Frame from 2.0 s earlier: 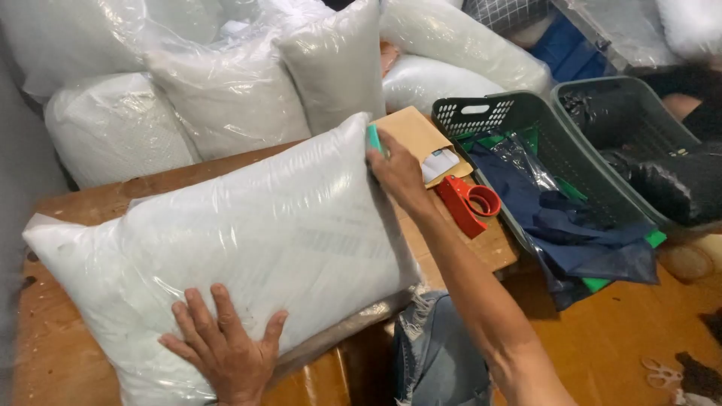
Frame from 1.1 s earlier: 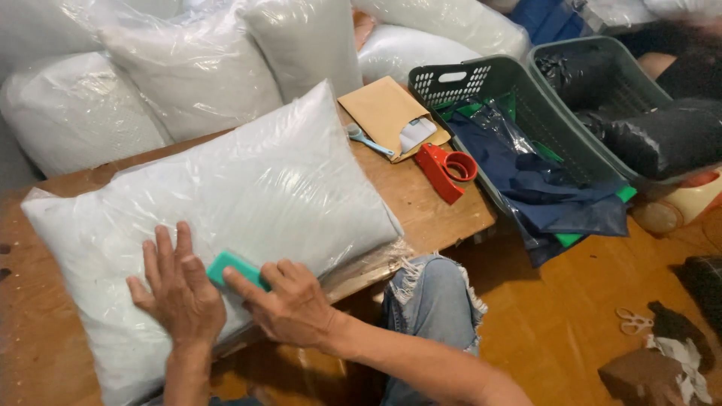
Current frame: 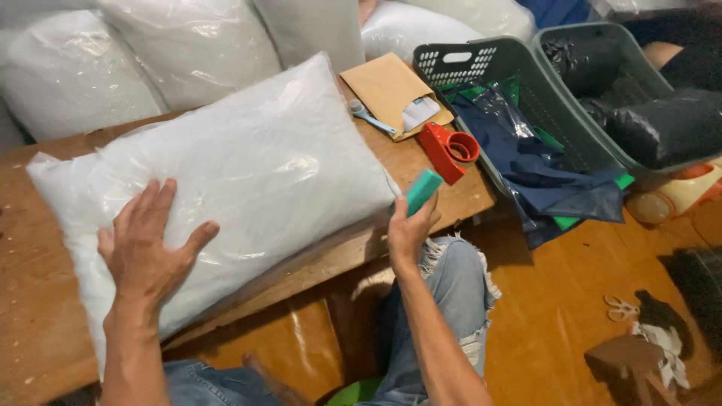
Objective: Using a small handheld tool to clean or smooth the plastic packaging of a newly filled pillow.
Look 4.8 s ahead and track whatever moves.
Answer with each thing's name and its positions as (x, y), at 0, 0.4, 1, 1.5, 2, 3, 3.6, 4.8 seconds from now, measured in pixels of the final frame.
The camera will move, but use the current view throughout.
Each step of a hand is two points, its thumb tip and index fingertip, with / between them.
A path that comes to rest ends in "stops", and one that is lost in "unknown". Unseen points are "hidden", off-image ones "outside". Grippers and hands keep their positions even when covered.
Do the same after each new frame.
white pillow in clear plastic: (220, 197) (218, 191) (221, 190) (211, 193) (195, 195) (212, 194) (229, 197) (221, 201)
teal handheld brush: (422, 193) (216, 256) (175, 195) (262, 106) (300, 60) (386, 194) (293, 204) (176, 237)
left hand: (213, 224)/(175, 183) (176, 238)/(170, 195) (206, 260)/(143, 210) (234, 245)/(153, 212) (239, 249)/(154, 220) (239, 245)/(162, 216) (104, 277)/(149, 300) (183, 301)/(120, 318)
right hand: (396, 200)/(428, 191) (233, 267)/(216, 238) (186, 264)/(178, 188) (259, 126)/(265, 90) (304, 80)/(308, 56) (387, 196)/(391, 204) (292, 222)/(309, 191) (212, 248)/(179, 218)

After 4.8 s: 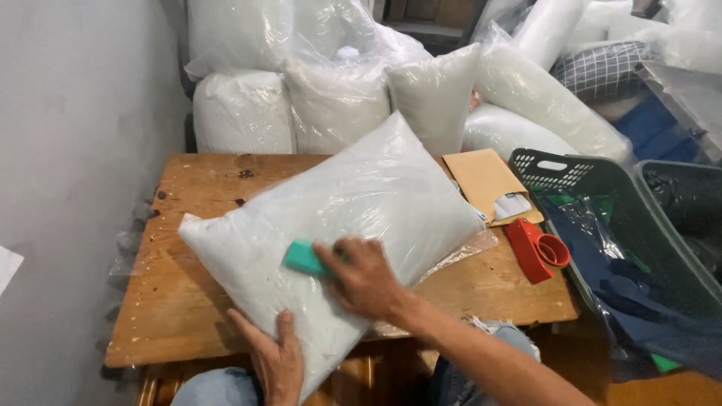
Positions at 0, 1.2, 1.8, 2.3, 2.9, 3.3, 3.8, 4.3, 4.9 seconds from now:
teal handheld brush: (308, 259) (293, 174) (307, 287) (430, 278) (456, 251) (395, 231) (359, 201) (326, 164) (334, 158)
left hand: (285, 316)/(229, 314) (303, 322)/(262, 298) (283, 317)/(256, 294) (280, 315)/(234, 302) (298, 313)/(241, 300) (302, 315)/(243, 302) (306, 322)/(241, 304) (307, 322)/(242, 305) (313, 332)/(245, 312)
right hand: (329, 277)/(317, 246) (287, 177)/(310, 177) (334, 288)/(307, 272) (427, 297)/(440, 272) (446, 259)/(477, 239) (399, 250)/(413, 218) (366, 224)/(369, 187) (339, 179)/(337, 154) (348, 168)/(346, 161)

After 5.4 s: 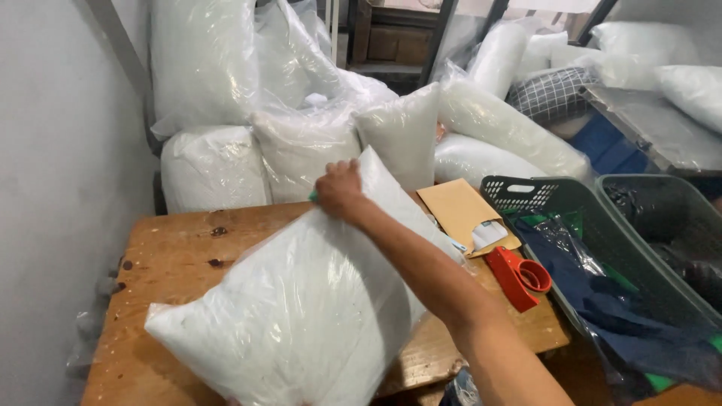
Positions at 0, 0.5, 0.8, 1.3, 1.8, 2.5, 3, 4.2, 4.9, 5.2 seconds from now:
white pillow in clear plastic: (313, 311) (312, 307) (316, 299) (321, 308) (325, 304) (323, 303) (318, 313) (325, 309) (332, 297) (333, 289)
teal handheld brush: (316, 197) (417, 207) (342, 343) outside outside outside outside outside (386, 403) (386, 402)
right hand: (315, 199)/(324, 193) (420, 215)/(423, 205) (345, 381)/(340, 345) outside outside outside outside outside outside/(398, 385) outside/(400, 382)

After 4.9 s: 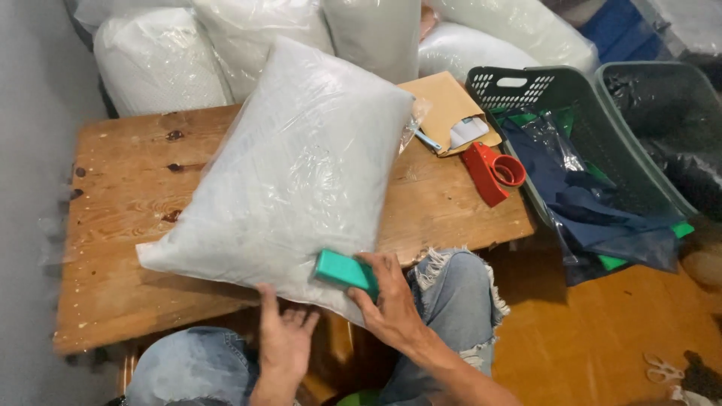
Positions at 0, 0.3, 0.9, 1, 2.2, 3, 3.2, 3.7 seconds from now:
white pillow in clear plastic: (296, 183) (296, 175) (288, 162) (283, 167) (293, 162) (297, 156) (294, 163) (291, 165)
teal handheld brush: (344, 272) (343, 271) (398, 168) (361, 203) (350, 228) (267, 280) (307, 323) (297, 326)
left hand: (258, 291)/(273, 281) (176, 259)/(192, 260) (299, 272)/(246, 260) (286, 266)/(268, 253) (267, 255)/(321, 246) (244, 288)/(288, 262) (229, 292)/(301, 257) (233, 285)/(308, 260)
right hand: (353, 289)/(356, 257) (352, 290)/(356, 253) (397, 185)/(412, 157) (358, 222)/(373, 199) (356, 252)/(365, 216) (289, 282)/(283, 273) (342, 339)/(318, 314) (330, 342)/(299, 311)

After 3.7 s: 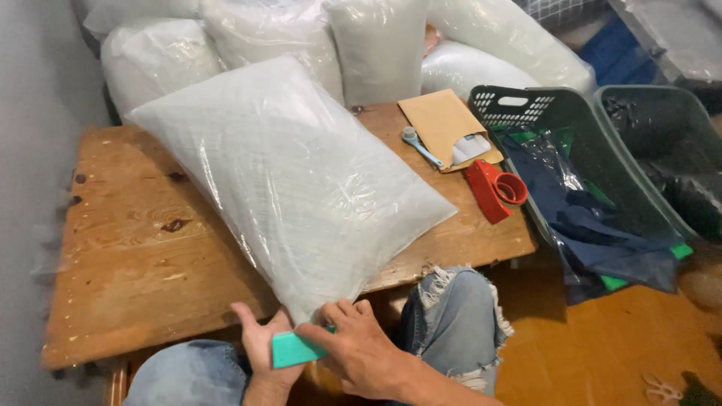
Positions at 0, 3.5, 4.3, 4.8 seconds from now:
white pillow in clear plastic: (296, 180) (283, 177) (318, 152) (305, 167)
left hand: (233, 303)/(310, 277) (271, 290)/(268, 283) (288, 211)/(290, 217) (253, 247)/(261, 238)
right hand: (331, 364)/(301, 332) (447, 158)/(452, 148) (284, 294)/(291, 279) (403, 213)/(405, 215)

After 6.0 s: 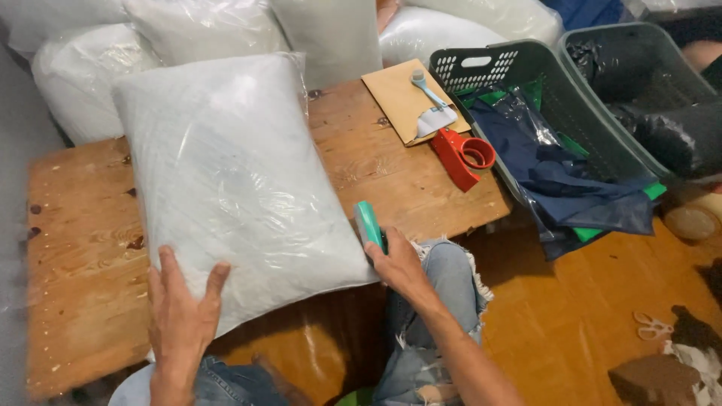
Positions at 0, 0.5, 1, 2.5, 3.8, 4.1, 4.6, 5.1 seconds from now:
white pillow in clear plastic: (235, 192) (242, 186) hidden (253, 208) (252, 211) (252, 210) (242, 221) (241, 220)
teal handheld brush: (369, 227) (255, 315) (180, 198) (332, 227) (102, 266) (157, 188) (226, 125) (255, 125)
left hand: (221, 263)/(161, 248) (170, 310)/(175, 293) unknown
right hand: (366, 248)/(373, 232) (274, 355)/(277, 278) (220, 229)/(201, 181) (327, 248)/(336, 228) (128, 249)/(104, 229) (190, 199)/(176, 187) (239, 153)/(237, 120) (269, 160)/(262, 124)

